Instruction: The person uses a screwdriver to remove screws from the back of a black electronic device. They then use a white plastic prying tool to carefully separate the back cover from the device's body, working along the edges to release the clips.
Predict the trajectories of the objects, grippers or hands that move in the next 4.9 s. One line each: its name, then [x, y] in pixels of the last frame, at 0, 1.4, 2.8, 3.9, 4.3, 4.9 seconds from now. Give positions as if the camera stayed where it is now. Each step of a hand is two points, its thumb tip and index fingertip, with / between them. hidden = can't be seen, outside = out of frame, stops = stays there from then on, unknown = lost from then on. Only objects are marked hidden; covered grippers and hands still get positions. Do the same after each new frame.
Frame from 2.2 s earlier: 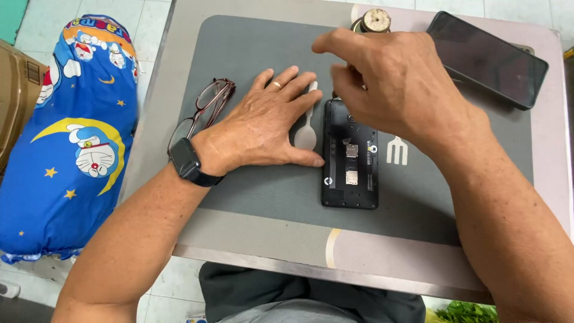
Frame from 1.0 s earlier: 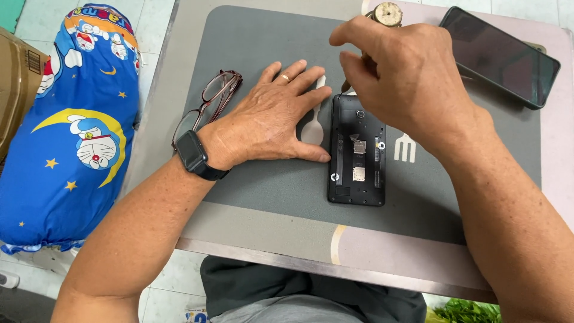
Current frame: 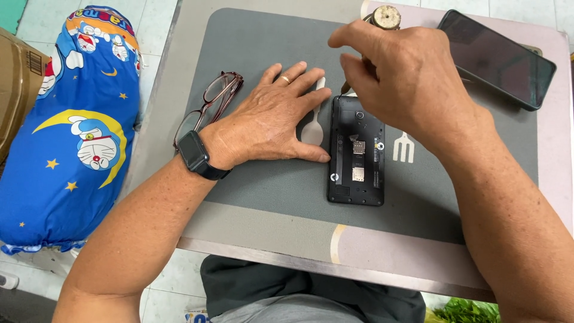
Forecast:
right hand: [360, 54]/[338, 46] [355, 54]/[338, 45] [366, 64]/[333, 37] [349, 54]/[341, 46] [364, 57]/[335, 35] [362, 57]/[334, 33]

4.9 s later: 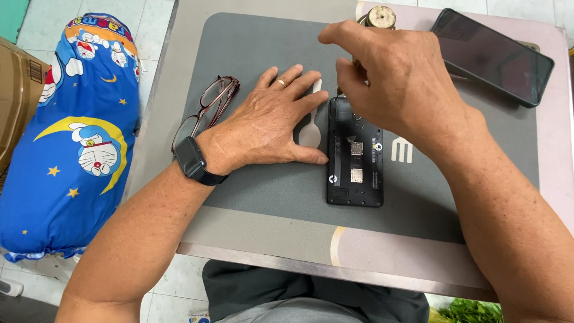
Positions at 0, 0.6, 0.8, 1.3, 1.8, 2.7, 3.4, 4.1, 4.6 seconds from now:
brass-colored precision screwdriver: [359, 67] [361, 69] [360, 66] [385, 104] [378, 120] [365, 112] [359, 116] [364, 120] [366, 124]
right hand: [356, 59]/[327, 35] [345, 58]/[334, 46] [362, 61]/[329, 32] [371, 78]/[337, 72] [386, 100]/[352, 98] [365, 110]/[338, 87] [357, 105]/[323, 87] [345, 100]/[341, 89] [358, 115]/[332, 112]

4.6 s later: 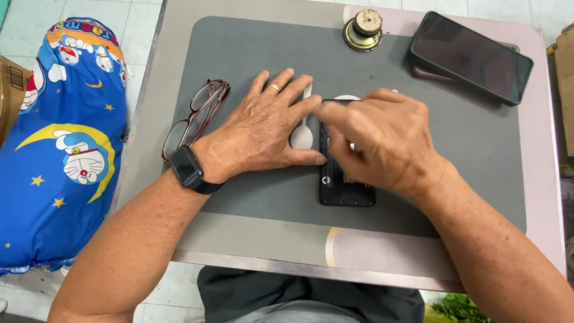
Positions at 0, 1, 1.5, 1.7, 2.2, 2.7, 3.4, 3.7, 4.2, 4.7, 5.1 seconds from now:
brass-colored precision screwdriver: [356, 126] [360, 134] [361, 135] [360, 126] [356, 122] [350, 115] [352, 118] [358, 116] [359, 115] [353, 120] [349, 118]
right hand: [348, 117]/[322, 115] [340, 108]/[325, 98] [343, 104]/[327, 101] [355, 104]/[333, 101] [346, 110]/[330, 99] [349, 111]/[324, 87] [359, 123]/[325, 98] [341, 108]/[334, 87] [335, 105]/[336, 71] [348, 110]/[324, 87] [355, 116]/[320, 89]

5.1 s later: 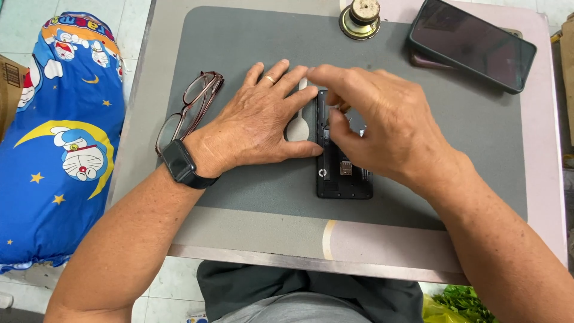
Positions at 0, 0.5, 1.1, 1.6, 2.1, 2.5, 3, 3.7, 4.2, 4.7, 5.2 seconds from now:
right hand: [348, 106]/[311, 78] [341, 106]/[308, 91] [339, 103]/[311, 82] [342, 103]/[305, 89] [335, 101]/[315, 85] [337, 102]/[319, 83] [343, 105]/[313, 98] [354, 105]/[335, 109] [337, 104]/[322, 94] [340, 100]/[317, 93] [327, 106]/[315, 89]

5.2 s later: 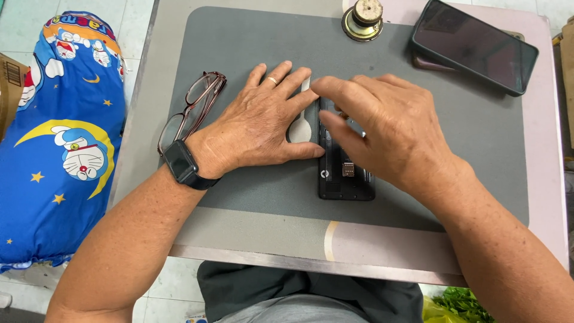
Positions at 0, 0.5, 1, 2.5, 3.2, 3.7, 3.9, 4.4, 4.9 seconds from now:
brass-colored precision screwdriver: [343, 116] [339, 116] [344, 129] [331, 120] [344, 112] [352, 107] [347, 96] [338, 97] [329, 98]
left hand: [320, 153]/[319, 88] [319, 152]/[319, 90] [318, 152]/[318, 90] [320, 151]/[313, 100] [319, 155]/[317, 93] [317, 155]/[316, 96] [305, 75]/[305, 59] [352, 94]/[375, 76] [351, 103]/[349, 86]
right hand: [330, 107]/[319, 90] [352, 118]/[313, 99] [342, 119]/[315, 97] [346, 122]/[303, 100] [348, 112]/[315, 82] [338, 108]/[322, 61] [323, 111]/[339, 41] [353, 110]/[346, 110] [365, 104]/[363, 89]

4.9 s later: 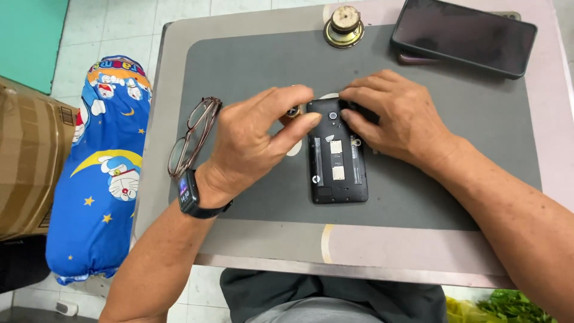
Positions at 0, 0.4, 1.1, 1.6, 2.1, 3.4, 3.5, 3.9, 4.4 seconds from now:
brass-colored precision screwdriver: [294, 111] [303, 112] [308, 112] [309, 114] [301, 121] [302, 115] [301, 113] [302, 113] [299, 117]
left hand: [317, 113]/[310, 99] [318, 111]/[314, 84] [306, 121]/[319, 80] [315, 122]/[322, 82] [308, 114]/[321, 87] [316, 122]/[315, 75] [314, 116]/[317, 73] [304, 120]/[314, 72] [301, 121]/[314, 78]
right hand: [345, 109]/[342, 96] [342, 106]/[340, 100] [352, 95]/[346, 93] stops

